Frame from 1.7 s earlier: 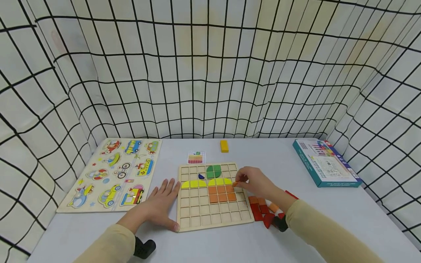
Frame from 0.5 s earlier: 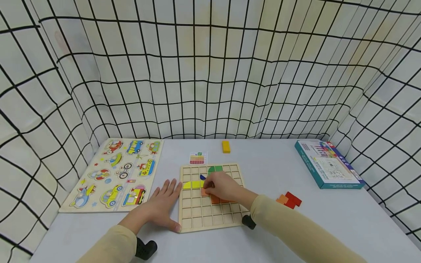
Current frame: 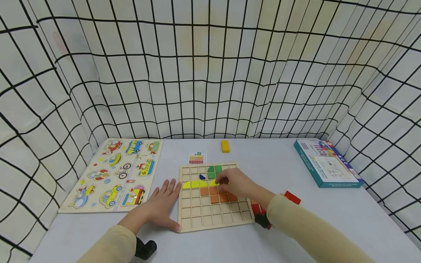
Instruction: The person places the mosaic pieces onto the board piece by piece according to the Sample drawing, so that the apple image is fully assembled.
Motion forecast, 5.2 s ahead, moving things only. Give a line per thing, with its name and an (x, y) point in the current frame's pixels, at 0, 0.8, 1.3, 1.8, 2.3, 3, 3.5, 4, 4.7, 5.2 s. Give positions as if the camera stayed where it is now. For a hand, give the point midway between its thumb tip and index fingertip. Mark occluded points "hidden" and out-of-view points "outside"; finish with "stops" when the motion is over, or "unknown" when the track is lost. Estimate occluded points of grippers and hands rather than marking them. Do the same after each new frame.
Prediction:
orange square tile: (283, 197) (282, 196) (278, 191) (272, 188) (253, 181) (206, 198) stops
right hand: (209, 186) (269, 197) (268, 191) (264, 189) (245, 181) (199, 195) (198, 198) (200, 200) (251, 188) (266, 199)

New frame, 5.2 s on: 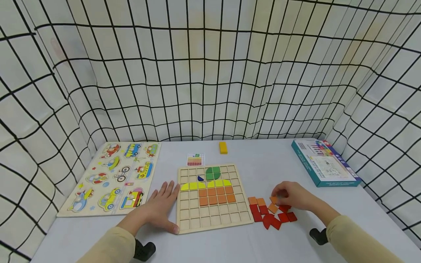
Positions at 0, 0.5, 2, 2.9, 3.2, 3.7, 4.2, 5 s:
orange square tile: (274, 199) (268, 190) (193, 194) stops
orange square tile: (273, 208) (273, 208) (273, 208) (273, 208) (273, 208) (273, 207) (271, 198) (202, 197)
right hand: (264, 199) (258, 190) (186, 192) (220, 187) (247, 192) (261, 207) (260, 200) (195, 194)

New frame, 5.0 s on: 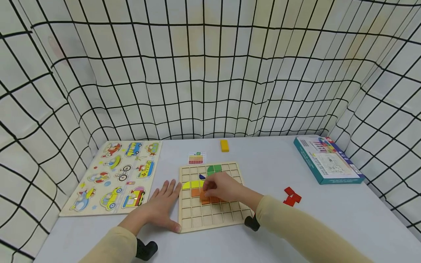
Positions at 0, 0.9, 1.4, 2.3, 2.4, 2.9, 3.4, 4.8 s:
orange square tile: (204, 196) (195, 201) stops
orange square tile: (254, 198) (254, 198) (254, 198) (254, 198) (254, 198) (255, 196) (244, 187) (185, 193)
right hand: (197, 193) (190, 203) (190, 203) (246, 194) (246, 197) (246, 195) (236, 186) (179, 193)

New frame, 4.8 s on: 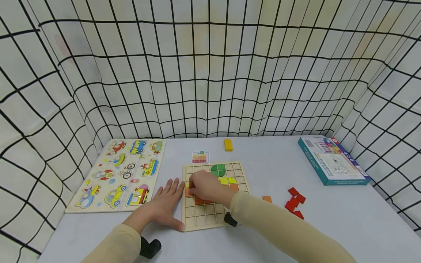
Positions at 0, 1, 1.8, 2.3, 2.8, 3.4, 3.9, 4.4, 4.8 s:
orange square tile: (267, 199) (267, 199) (268, 196) (259, 187) (210, 190) (189, 201) stops
right hand: (183, 192) (246, 190) (257, 195) (249, 187) (202, 189) (181, 198) (182, 203) (200, 193) (240, 187)

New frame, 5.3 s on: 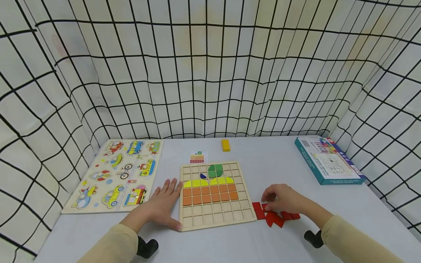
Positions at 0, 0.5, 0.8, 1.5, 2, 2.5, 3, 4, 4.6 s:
red square tile: (266, 207) (266, 207) (266, 207) (266, 204) (244, 195) (198, 204) (187, 210) stops
right hand: (254, 204) (256, 207) (256, 207) (256, 206) (236, 195) (192, 203) (180, 208) (220, 197) (247, 206)

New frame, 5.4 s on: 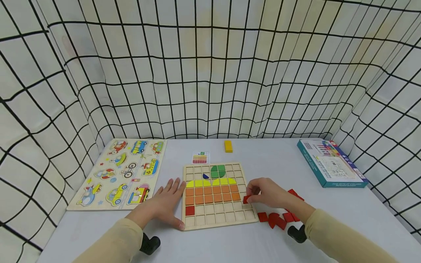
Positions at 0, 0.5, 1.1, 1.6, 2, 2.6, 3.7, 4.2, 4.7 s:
red square tile: (247, 199) (208, 208) (199, 209) stops
red square tile: (292, 192) (292, 192) (292, 192) (292, 192) (292, 193) (291, 193) (227, 194) (210, 208) (210, 208)
right hand: (239, 199) (201, 206) (193, 207) (193, 204) (240, 184) (281, 191) (219, 192) (201, 205) (200, 206)

